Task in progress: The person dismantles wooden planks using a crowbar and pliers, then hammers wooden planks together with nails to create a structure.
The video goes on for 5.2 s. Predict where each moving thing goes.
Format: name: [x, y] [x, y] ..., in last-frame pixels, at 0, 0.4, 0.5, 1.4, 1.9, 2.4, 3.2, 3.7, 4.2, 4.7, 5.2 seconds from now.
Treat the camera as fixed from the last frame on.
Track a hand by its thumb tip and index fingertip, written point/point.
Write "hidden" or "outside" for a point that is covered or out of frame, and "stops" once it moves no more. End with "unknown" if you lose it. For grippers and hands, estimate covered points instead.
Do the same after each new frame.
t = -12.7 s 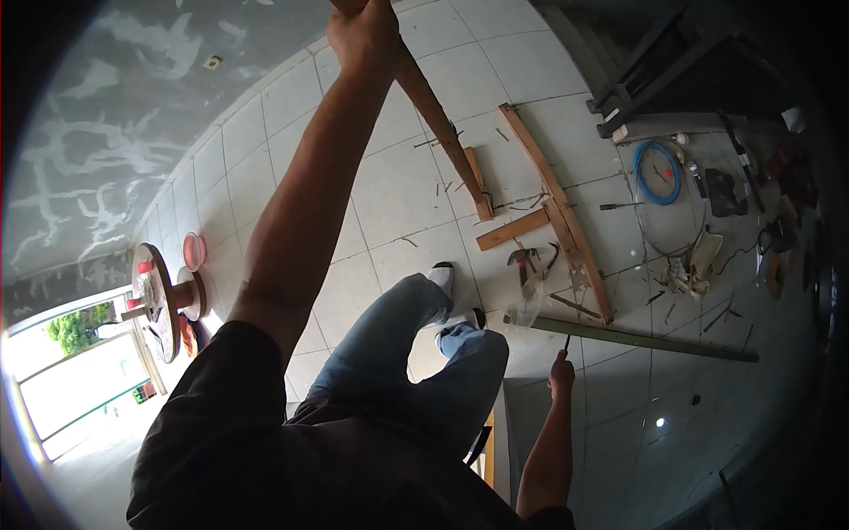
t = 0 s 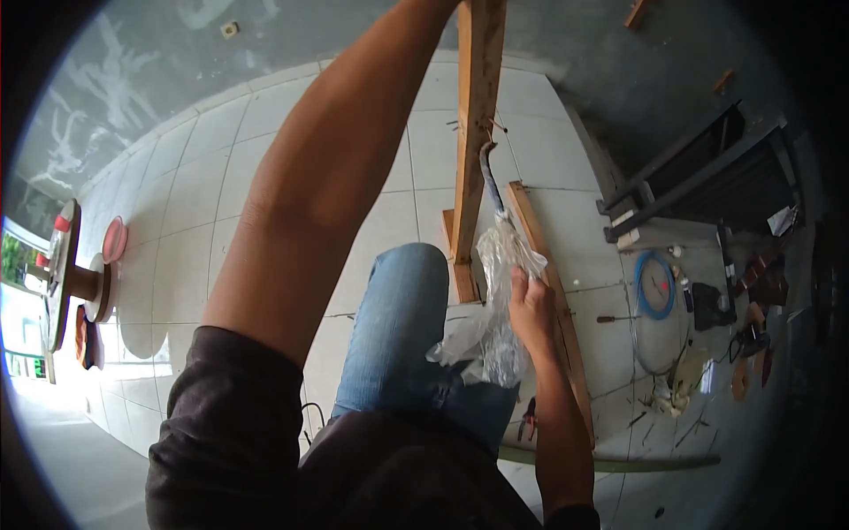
long wooden plank with nails: hidden [490, 131] [495, 141] [498, 181] [493, 122] [488, 129] [500, 134] [427, 181] [386, 210] [361, 228] [354, 256]
crowbar wrapped in clear plastic: hidden [520, 246] [540, 246] [538, 282] [531, 292] [544, 271] [541, 265] [552, 327] [557, 367] [559, 394] [545, 355]

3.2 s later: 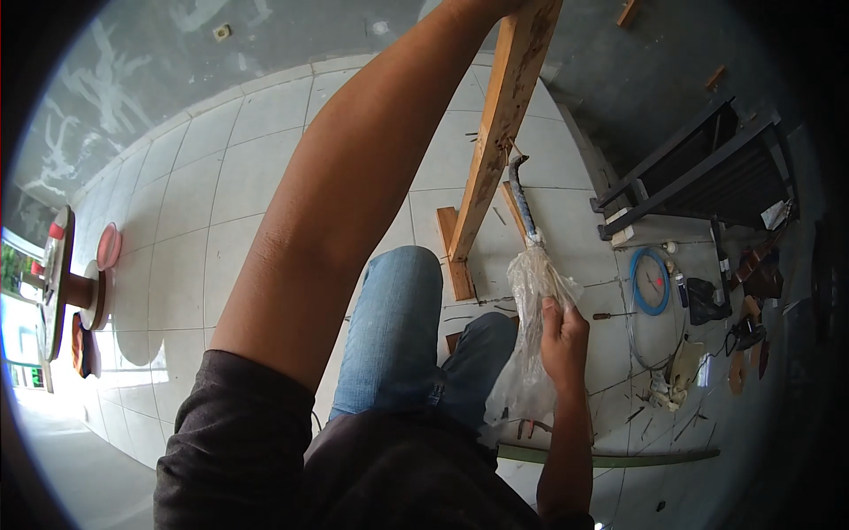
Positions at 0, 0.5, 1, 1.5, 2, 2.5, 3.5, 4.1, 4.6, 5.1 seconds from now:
long wooden plank with nails: [497, 136] [427, 180] [383, 211] [356, 231] [350, 259] [388, 254] [395, 247] [382, 211] [370, 218] [379, 232]
crowbar wrapped in clear plastic: [539, 265] [550, 326] [555, 365] [557, 391] [543, 353] [541, 366] [543, 372] [533, 389] stops

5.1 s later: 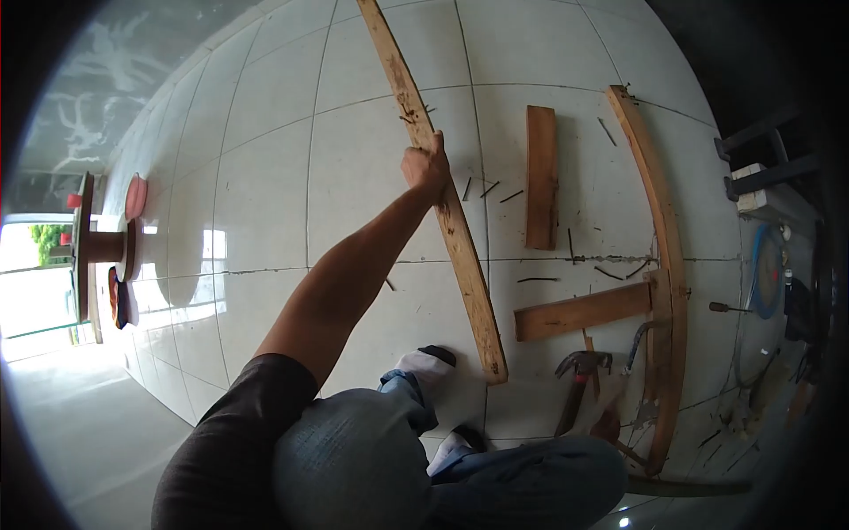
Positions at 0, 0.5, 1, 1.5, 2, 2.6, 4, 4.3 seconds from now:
long wooden plank with nails: [424, 139] [443, 151] stops
crowbar wrapped in clear plastic: [613, 391] [610, 389] [619, 378] [642, 388] [650, 291] [492, 167] [490, 116] [491, 125]
short flat wooden block: [584, 311] [584, 311] [589, 313] [604, 309] [456, 168] [441, 161] [443, 166] [446, 170]
left hand: [442, 133]/[426, 160] [460, 161]/[432, 174] [565, 330]/[555, 286] [558, 329]/[578, 293] [402, 208]/[400, 179] [388, 191]/[394, 172] stops
right hand: [609, 404]/[604, 415] [602, 406]/[597, 415] [605, 402]/[599, 415] [616, 414]/[610, 427] [651, 339]/[649, 350] [509, 167]/[527, 193] [516, 106]/[523, 108] [507, 116]/[535, 125]

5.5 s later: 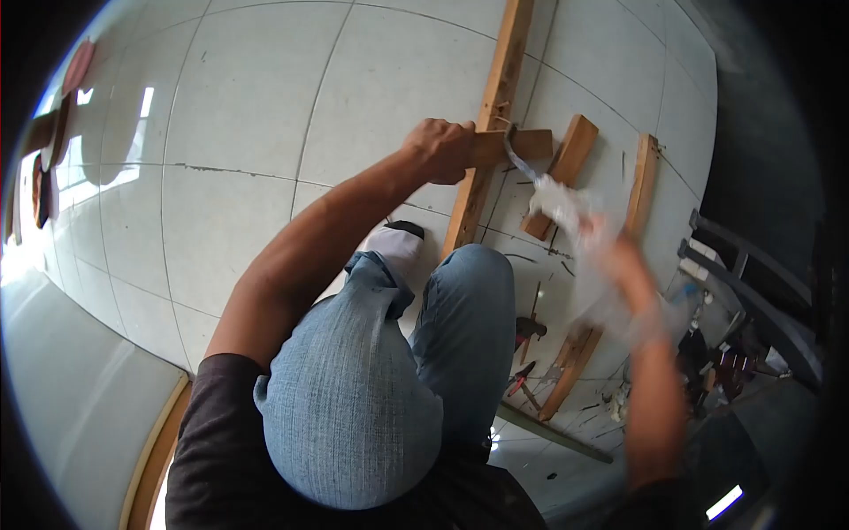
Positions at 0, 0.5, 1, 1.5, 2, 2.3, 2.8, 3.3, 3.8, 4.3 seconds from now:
crowbar wrapped in clear plastic: [564, 205] [544, 259] [530, 263] [567, 226] [590, 138] [565, 129] [587, 120] [602, 164] [585, 94] [584, 83]
short flat wooden block: [496, 147] [496, 147] [513, 165] [473, 155] [469, 153] [467, 152] [470, 152] [469, 141] stops
left hand: [450, 162]/[454, 141] [449, 162]/[454, 141] [468, 187]/[464, 159] [425, 174]/[427, 150] [422, 171]/[428, 150] [419, 171]/[426, 149] [423, 173]/[425, 150] [423, 163]/[426, 141] [421, 157]/[429, 137] [420, 152]/[428, 134]
right hand: [570, 224]/[572, 239] [548, 281]/[548, 295] [539, 282]/[541, 295] [584, 249]/[585, 258] [608, 139]/[627, 142] [592, 136]/[605, 136] [603, 143]/[617, 149] [626, 169]/[636, 183] [599, 90]/[626, 98] [598, 75]/[623, 84]

